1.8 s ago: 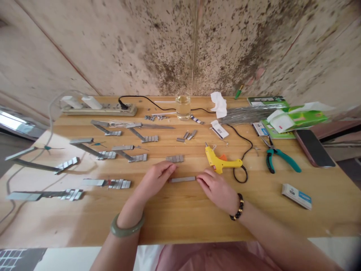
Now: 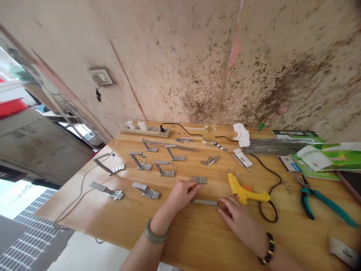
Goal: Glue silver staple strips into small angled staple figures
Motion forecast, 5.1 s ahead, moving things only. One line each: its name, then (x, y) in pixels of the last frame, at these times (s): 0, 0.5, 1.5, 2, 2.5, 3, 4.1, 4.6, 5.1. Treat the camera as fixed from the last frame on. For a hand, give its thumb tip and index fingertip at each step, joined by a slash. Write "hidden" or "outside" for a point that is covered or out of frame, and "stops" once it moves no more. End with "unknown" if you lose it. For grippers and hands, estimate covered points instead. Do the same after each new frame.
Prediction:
long silver staple strip: (205, 202) (206, 203) (205, 201) (206, 200) (205, 200) (209, 201) (190, 170) stops
left hand: (200, 186)/(194, 197) (200, 187)/(195, 198) (199, 186)/(196, 195) (200, 186)/(199, 191) (199, 186)/(199, 189) (205, 199)/(204, 194) (193, 176)/(192, 171) stops

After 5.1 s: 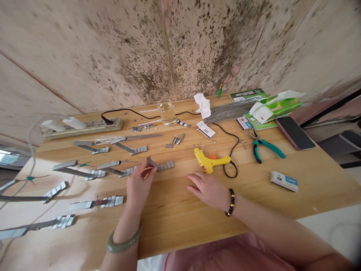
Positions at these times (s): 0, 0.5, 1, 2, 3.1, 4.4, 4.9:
left hand: (156, 167)/(155, 162) (158, 168)/(147, 154) (157, 168)/(147, 154) (158, 168)/(146, 153) (157, 168)/(150, 156) (157, 168)/(156, 165) (157, 169)/(157, 165)

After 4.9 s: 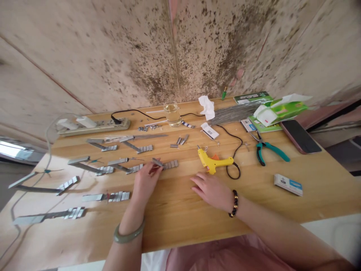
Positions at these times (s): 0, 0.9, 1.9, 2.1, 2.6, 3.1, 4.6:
long silver staple strip: (158, 163) (160, 161) (159, 159) (159, 159) (160, 160) (156, 161) (182, 178)
short silver staple strip: (174, 146) (174, 146) (174, 146) (174, 146) (178, 160) (182, 170) (186, 172)
left hand: (162, 167)/(162, 163) (162, 169)/(164, 163) (161, 168)/(164, 162) (161, 168)/(164, 162) (162, 168)/(164, 162) (159, 167)/(161, 162) (179, 187)/(182, 186)
right hand: (193, 189)/(191, 182) (191, 187)/(188, 181) (176, 147)/(176, 145) (173, 148)/(176, 148) (174, 167)/(171, 164) (183, 169)/(185, 175) (189, 165)/(192, 179)

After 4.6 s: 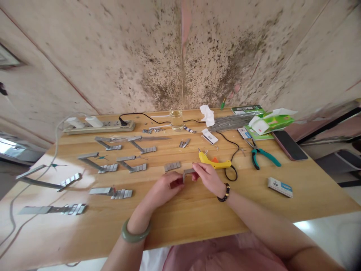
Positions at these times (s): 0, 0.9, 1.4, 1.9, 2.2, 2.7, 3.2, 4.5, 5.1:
long silver staple strip: (184, 178) (183, 178) (182, 177) (161, 161) (162, 160) stops
short silver staple strip: (189, 171) (188, 173) (188, 173) (189, 170) (189, 172) (183, 176) (163, 159) stops
left hand: (181, 185)/(184, 184) (185, 184)/(184, 186) (184, 184)/(183, 187) (164, 165)/(165, 167) (165, 165)/(166, 163) (164, 166)/(167, 164) (164, 167)/(167, 166) stops
right hand: (193, 164)/(194, 177) (191, 165)/(194, 179) (191, 165)/(193, 179) (192, 163)/(193, 176) (192, 165)/(192, 177) (185, 169)/(187, 179) (164, 151)/(172, 162) (165, 151)/(169, 161) (163, 151)/(169, 161)

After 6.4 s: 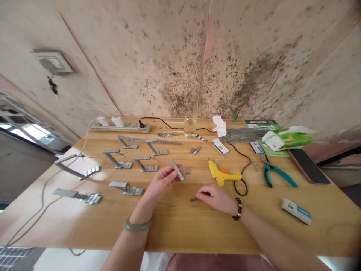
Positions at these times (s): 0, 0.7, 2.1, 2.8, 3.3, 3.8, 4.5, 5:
long silver staple strip: (177, 169) (187, 179) (185, 177) (182, 178) (184, 179) (184, 181) (190, 184) (190, 190)
short silver staple strip: (193, 199) (197, 208) (199, 196) (199, 195) (199, 188) (200, 183) (203, 182) (201, 185)
left hand: (178, 172)/(181, 167) (189, 185)/(192, 181) (187, 182)/(189, 174) (183, 176)/(187, 177) (187, 181)/(188, 179) (187, 181)/(188, 182) (194, 188)/(194, 185) (193, 186)/(196, 181)
right hand: (196, 195)/(196, 201) (197, 202)/(202, 207) (200, 200)/(194, 195) (200, 198)/(193, 192) (201, 193)/(196, 187) (204, 187)/(197, 182) (203, 184)/(199, 181) (203, 184)/(198, 185)

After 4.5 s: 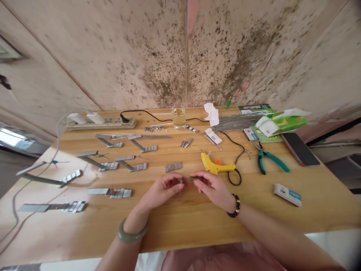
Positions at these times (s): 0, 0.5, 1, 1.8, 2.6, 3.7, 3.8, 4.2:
long silver staple strip: (181, 181) (181, 189) (180, 190) (178, 182) (180, 184) stops
short silver staple strip: (194, 178) (193, 182) (192, 181) (191, 187) (191, 186) stops
right hand: (195, 181)/(190, 178) (194, 181)/(189, 182) (194, 182)/(189, 183) (191, 190)/(188, 189) (192, 189)/(189, 186) stops

